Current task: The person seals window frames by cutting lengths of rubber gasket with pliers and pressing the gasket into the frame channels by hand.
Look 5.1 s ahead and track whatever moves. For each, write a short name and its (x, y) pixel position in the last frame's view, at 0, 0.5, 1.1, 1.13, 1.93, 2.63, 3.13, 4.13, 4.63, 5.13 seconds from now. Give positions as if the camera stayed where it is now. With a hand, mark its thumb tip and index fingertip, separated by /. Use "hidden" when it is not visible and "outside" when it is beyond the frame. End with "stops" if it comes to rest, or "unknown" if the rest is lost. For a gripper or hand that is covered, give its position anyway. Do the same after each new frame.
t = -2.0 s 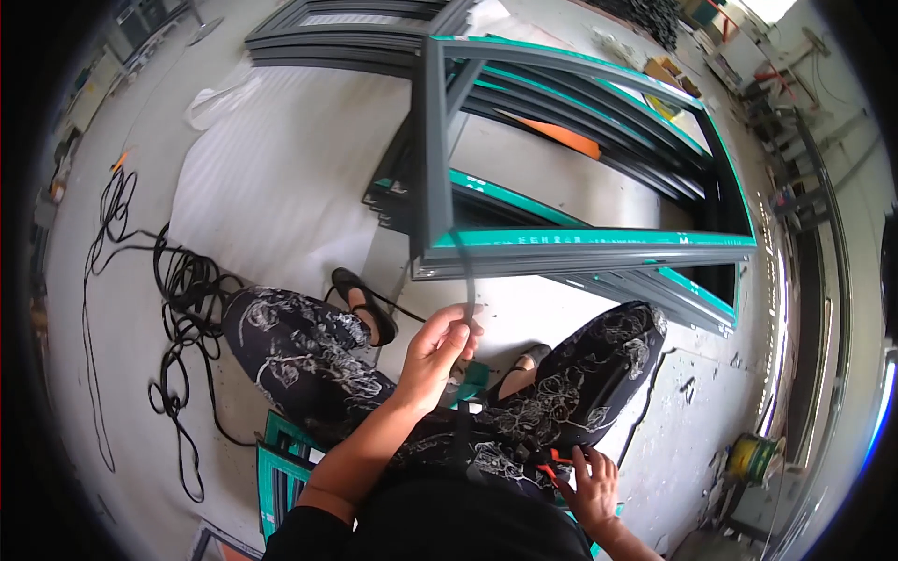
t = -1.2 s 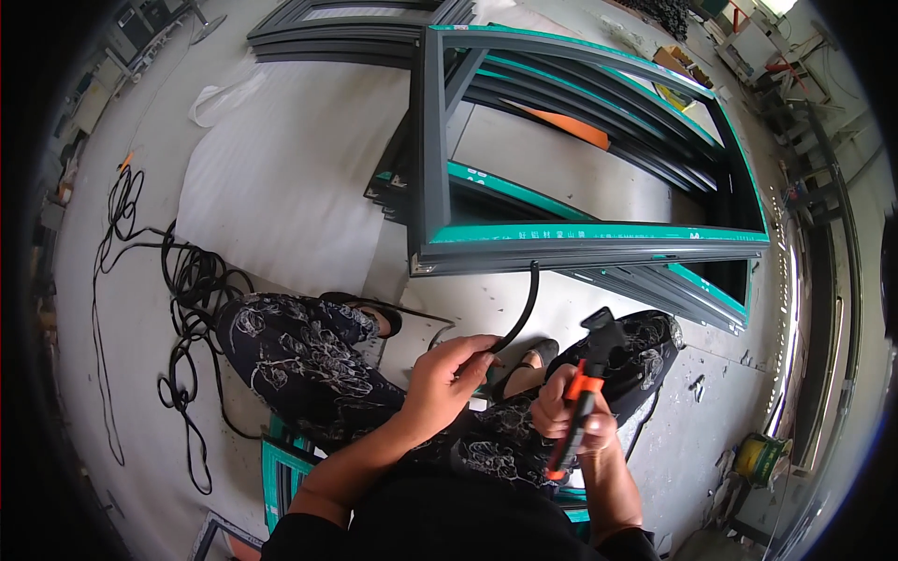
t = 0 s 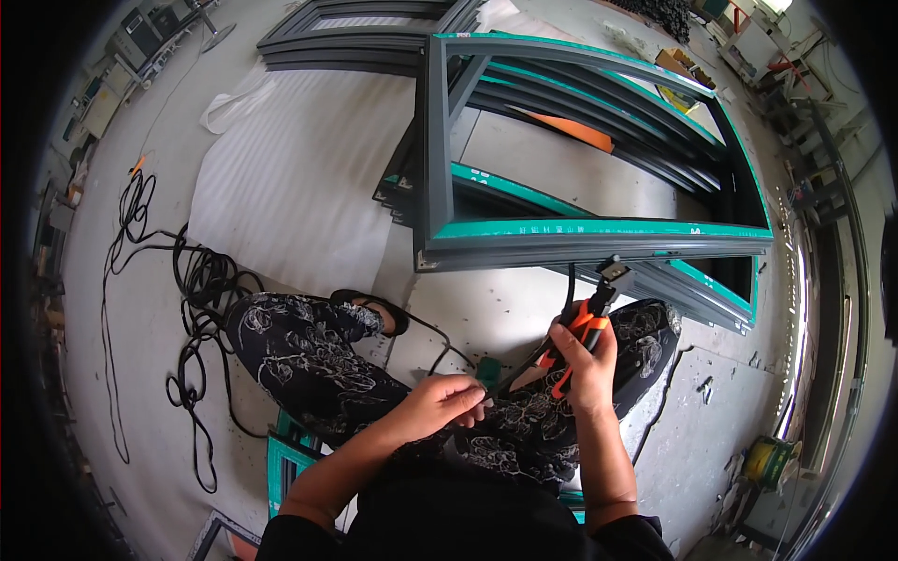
orange-handled cutting pliers: (585, 325) (521, 403) (496, 399) (496, 399) (495, 394) (541, 466) hidden hidden hidden hidden
long black rubber gasket: (505, 384) (469, 360) (458, 364) (458, 364) (455, 361) (442, 334) (435, 334) (427, 308) stops
left hand: (482, 392)/(486, 400) (461, 367)/(461, 360) (453, 376)/(453, 362) (452, 377)/(453, 362) (448, 375)/(452, 360) (439, 342)/(450, 336) (429, 336)/(435, 324) (421, 251)/(419, 241) (424, 248)/(414, 242) (424, 251)/(424, 257)
right hand: (552, 330)/(563, 320) (511, 420)/(514, 382) (498, 418)/(497, 386) (499, 418)/(497, 386) (500, 413)/(500, 386) (539, 471)/(555, 441) (439, 384)/(456, 346) (434, 329)/(435, 327) (440, 327)/(442, 327) (433, 329)/(434, 331)

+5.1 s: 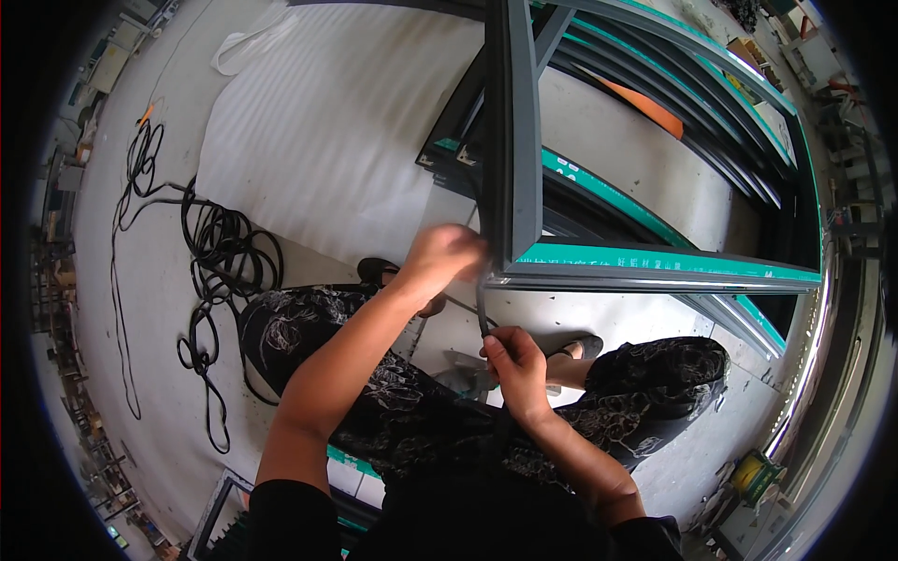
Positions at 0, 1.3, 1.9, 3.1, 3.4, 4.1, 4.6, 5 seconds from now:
long black rubber gasket: (483, 320) (483, 333) (481, 329) (483, 331) (484, 331) (489, 329) (495, 328) (525, 308)
left hand: (484, 246)/(483, 250) (479, 180)/(464, 180) (480, 175)/(470, 170) (488, 182)/(489, 195) (480, 191)/(483, 205) (487, 228)/(489, 231) (494, 255)/(492, 257) (495, 266)/(488, 264)
right hand: (488, 340)/(487, 338) (489, 359)/(488, 358) (489, 358)/(488, 357) (489, 360)/(489, 358) (493, 358)/(493, 356) (498, 355)/(497, 353) (506, 355)/(506, 352) (541, 319)/(544, 310)

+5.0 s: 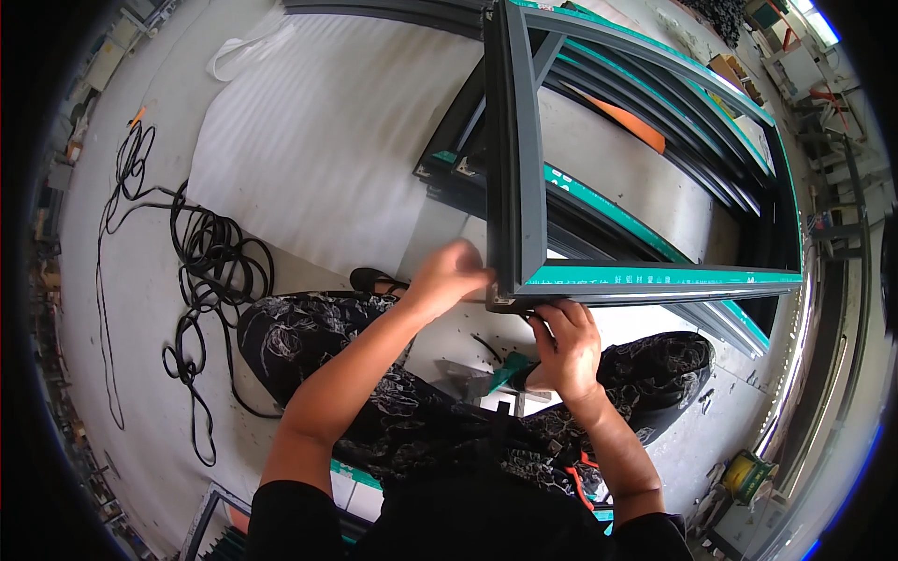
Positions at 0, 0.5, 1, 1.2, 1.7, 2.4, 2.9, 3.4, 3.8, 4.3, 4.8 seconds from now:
long black rubber gasket: (522, 311) (520, 311) (520, 312) (522, 313) (522, 311) (520, 311) (540, 307) (643, 300) (635, 291) (641, 270) (641, 269)
dark window frame with green tape: (645, 154) (643, 153) (647, 156) (649, 157) (647, 156) (646, 154) (648, 151) (663, 145) (657, 145) stops
left hand: (493, 272)/(485, 270) (495, 264)/(476, 267) (485, 313)/(481, 301) (487, 311)/(481, 296) (494, 293)/(491, 300) (498, 302)/(493, 311) (502, 285)/(496, 299) (476, 243)/(472, 252) (475, 245)/(472, 248) (504, 244)/(502, 251) (535, 251)/(530, 256)

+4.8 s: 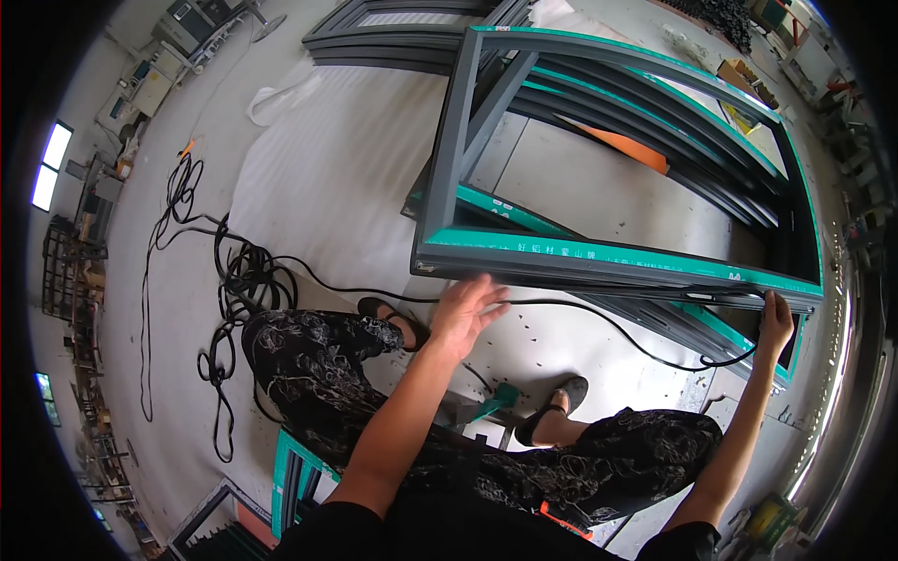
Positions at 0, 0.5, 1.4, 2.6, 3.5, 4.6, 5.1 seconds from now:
long black rubber gasket: (617, 295) (632, 294) (659, 298) (691, 296) (701, 299) (701, 300) (695, 297)
dark window frame with green tape: (620, 165) (626, 166) (648, 177) (650, 178) (666, 181) (657, 183) (663, 175)
left hand: (487, 276)/(488, 282) (516, 278)/(515, 283) (584, 284)/(583, 288) (605, 318)/(616, 296) (633, 318)/(646, 302) (655, 326)/(666, 311) (463, 296)/(471, 279)
right hand: (768, 294)/(768, 293) (763, 297)/(762, 296) (746, 315)/(749, 308) (748, 319)/(753, 313) (739, 314)/(743, 310) (734, 316)/(738, 311) (756, 317)/(764, 305)

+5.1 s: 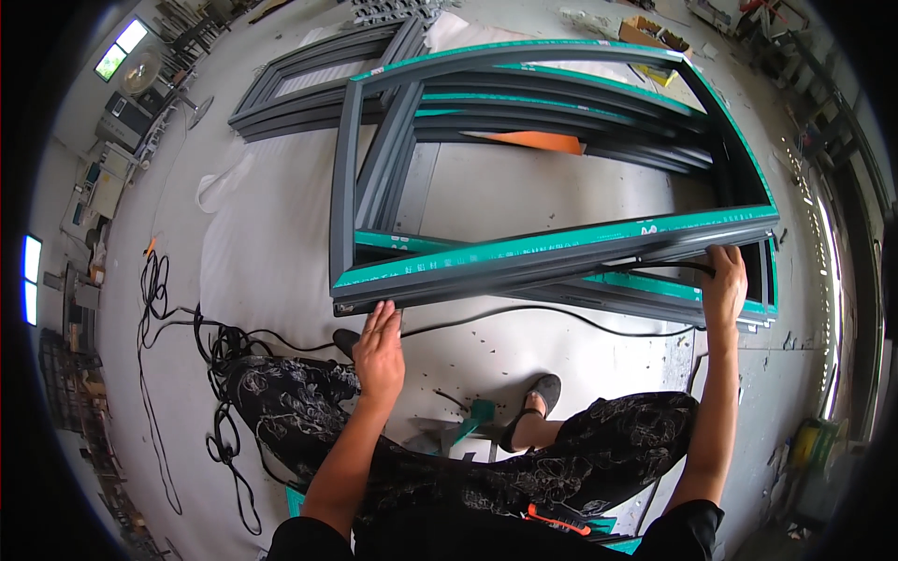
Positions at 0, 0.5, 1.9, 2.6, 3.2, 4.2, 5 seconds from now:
long black rubber gasket: (631, 266) (645, 269) (652, 338) (658, 379) (672, 389) (675, 400) (673, 391)
dark window frame with green tape: (547, 161) (539, 164) (530, 187) (551, 198) (563, 197) (578, 199) (569, 192)
left hand: (394, 331)/(397, 314) (422, 263)/(414, 268) (467, 258)/(472, 265) (480, 279)/(482, 286) (519, 297)/(520, 302) (571, 328)/(569, 332) (531, 312)/(530, 314)
right hand: (706, 264)/(710, 250) (660, 240)/(680, 255) (720, 376)/(729, 368) (703, 404)/(708, 392) (705, 416)/(720, 405) (700, 420)/(698, 420) (700, 410)/(704, 408)

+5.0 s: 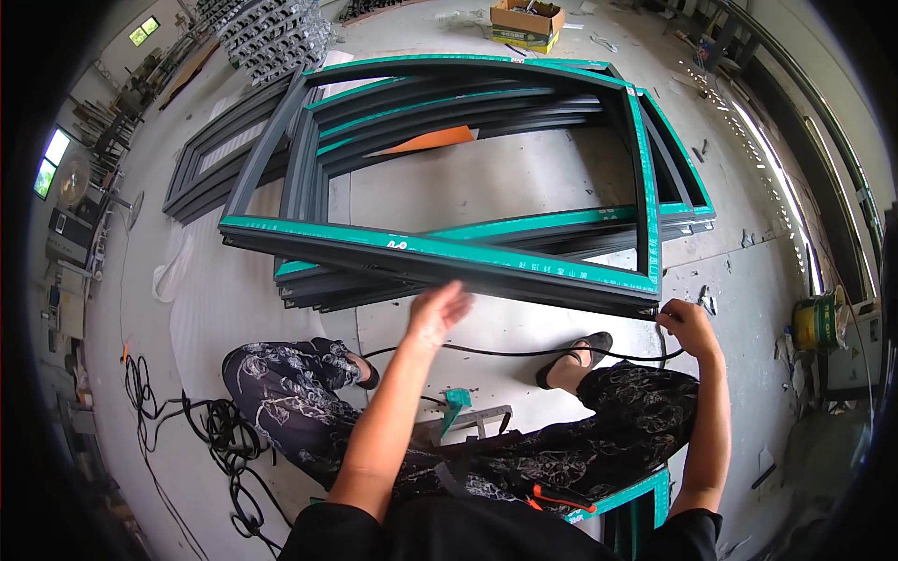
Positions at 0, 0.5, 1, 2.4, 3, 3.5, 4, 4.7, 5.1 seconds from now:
long black rubber gasket: (624, 313) (637, 308) (639, 314) (641, 312) (643, 314) (642, 314) (638, 311) (545, 376) (452, 342)
dark window frame with green tape: (456, 171) (463, 167) (478, 168) (484, 168) (495, 171) (489, 172) (472, 169) (481, 186) (466, 163)
left hand: (454, 285)/(456, 287) (496, 304)/(502, 311) (564, 304)/(565, 310) (583, 340)/(586, 319) (597, 338)/(602, 320) (610, 352)/(617, 333) (543, 327)/(551, 313) (448, 277)/(452, 271) (351, 184)/(349, 180)
right hand: (659, 320)/(665, 318) (661, 321)/(669, 306) (658, 324)/(661, 317) (655, 323)/(658, 317) (652, 322)/(655, 316) (652, 320)/(656, 315) (652, 323)/(658, 316) (550, 372)/(579, 351) (435, 312)/(453, 290)

